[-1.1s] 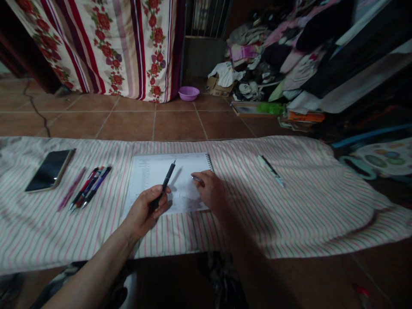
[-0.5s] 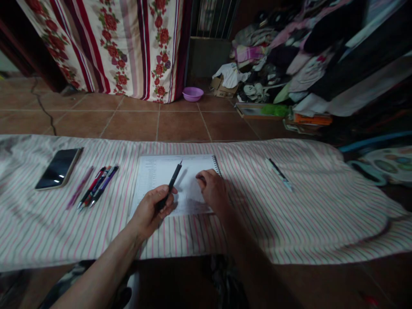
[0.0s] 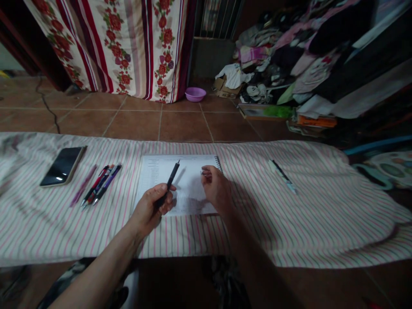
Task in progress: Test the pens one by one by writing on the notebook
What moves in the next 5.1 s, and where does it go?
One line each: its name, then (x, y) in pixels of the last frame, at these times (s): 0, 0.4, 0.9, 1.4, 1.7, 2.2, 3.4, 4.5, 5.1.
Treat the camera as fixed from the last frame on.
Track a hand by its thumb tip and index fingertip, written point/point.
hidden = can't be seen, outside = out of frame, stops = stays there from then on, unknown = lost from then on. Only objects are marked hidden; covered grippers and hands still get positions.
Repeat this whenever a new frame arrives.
black pen: (169, 183) (175, 182) (175, 183) (170, 185) (173, 185) (187, 189) stops
small silver pen tip: (203, 173) (204, 174) (207, 175) (206, 169) (201, 169) (213, 168) (214, 172) (209, 174) (206, 175)
left hand: (169, 186)/(174, 190) (175, 185)/(180, 188) (177, 187)/(182, 190) (172, 188)/(177, 192) (173, 187)/(178, 192) (188, 190)/(188, 199) stops
right hand: (204, 177)/(201, 169) (206, 178)/(202, 171) (208, 178)/(205, 173) (207, 172)/(208, 166) (205, 172)/(204, 169) (216, 169)/(213, 166) (215, 173)/(212, 168) (211, 175)/(208, 169) (208, 177)/(203, 173)

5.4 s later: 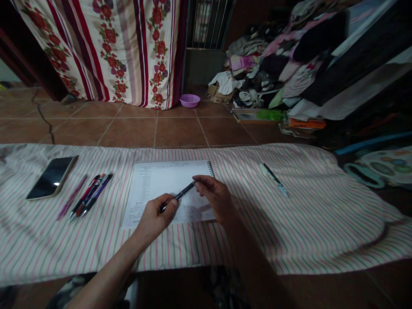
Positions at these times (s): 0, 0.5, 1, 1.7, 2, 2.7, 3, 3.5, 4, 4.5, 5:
left hand: (178, 200)/(178, 208) (177, 201)/(178, 203) (174, 202)/(175, 201) (174, 202)/(175, 201) (173, 203)/(174, 201) (170, 202)/(173, 200) stops
right hand: (196, 183)/(193, 179) (195, 185)/(194, 181) (194, 187)/(193, 184) (193, 187)/(192, 185) (193, 187)/(191, 184) (192, 188)/(190, 186) (192, 187)/(193, 192) (194, 185)/(191, 181) (191, 188)/(192, 193) (193, 187)/(190, 182) (192, 187)/(193, 197)

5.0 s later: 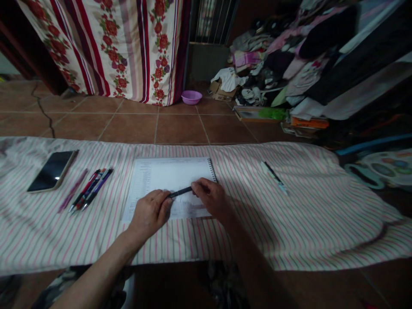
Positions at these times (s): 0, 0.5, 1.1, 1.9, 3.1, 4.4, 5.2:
black pen: (173, 195) (173, 192) (173, 192) (176, 193) (182, 199) (180, 196) (179, 194)
left hand: (170, 199)/(172, 195) (169, 196)/(172, 196) (171, 197)/(172, 195) (175, 197)/(177, 201) (182, 200)/(185, 214) (181, 199)/(181, 211) (181, 198)/(180, 207)
right hand: (193, 183)/(193, 193) (192, 185)/(190, 182) (193, 183)/(191, 184) (193, 182)/(190, 180) (197, 181)/(190, 178) stops

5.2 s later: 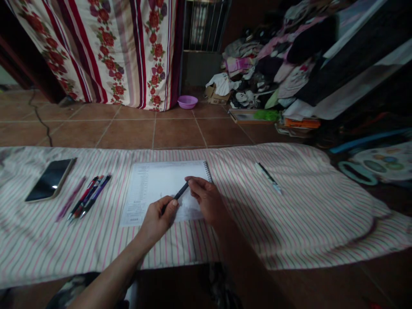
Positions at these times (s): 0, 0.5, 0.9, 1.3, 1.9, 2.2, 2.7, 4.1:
black pen: (176, 197) (160, 185) (154, 184) (153, 183) (152, 183) (149, 183) (148, 179) (161, 180)
left hand: (178, 201)/(177, 211) (162, 186)/(169, 185) (152, 183)/(156, 177) (152, 183)/(155, 178) (153, 185)/(156, 183) (150, 184)/(154, 181) (153, 181)/(156, 178) (159, 179)/(162, 181)
right hand: (188, 180)/(185, 180) (179, 188)/(181, 171) (162, 203)/(165, 173) (158, 204)/(162, 172) (159, 205)/(159, 181) (156, 206)/(158, 179) (159, 205)/(161, 180) (181, 182)/(178, 179)

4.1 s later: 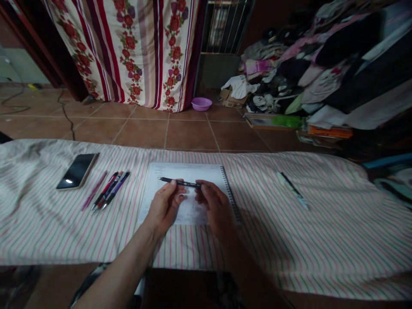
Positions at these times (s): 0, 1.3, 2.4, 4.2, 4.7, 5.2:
black pen: (180, 182) (246, 201) (236, 200) (236, 198) (246, 196) (247, 198)
left hand: (178, 181)/(181, 182) (213, 229)/(214, 210) (209, 225)/(213, 209) (210, 225)/(212, 209) unknown
right hand: (202, 186)/(196, 182) (225, 190)/(223, 190) (217, 192)/(215, 196) (217, 194)/(215, 197) (225, 190)/(223, 194) (228, 188)/(227, 185)

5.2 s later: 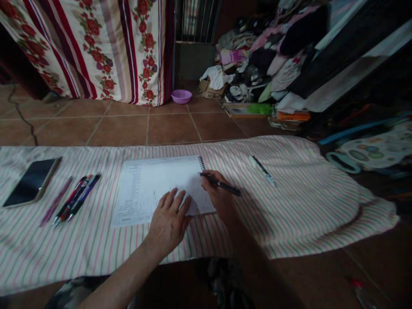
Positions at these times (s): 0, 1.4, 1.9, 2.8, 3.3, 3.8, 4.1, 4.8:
black pen: (220, 184) (238, 173) (232, 175) (229, 177) stops
purple pen: (84, 197) (84, 197) (84, 197) (84, 197) (84, 197) (84, 197) (84, 197) (84, 188)
right hand: (203, 177)/(203, 174) (240, 180)/(244, 180) (235, 181)/(238, 180) (207, 174)/(207, 171) (178, 183)/(175, 183) stops

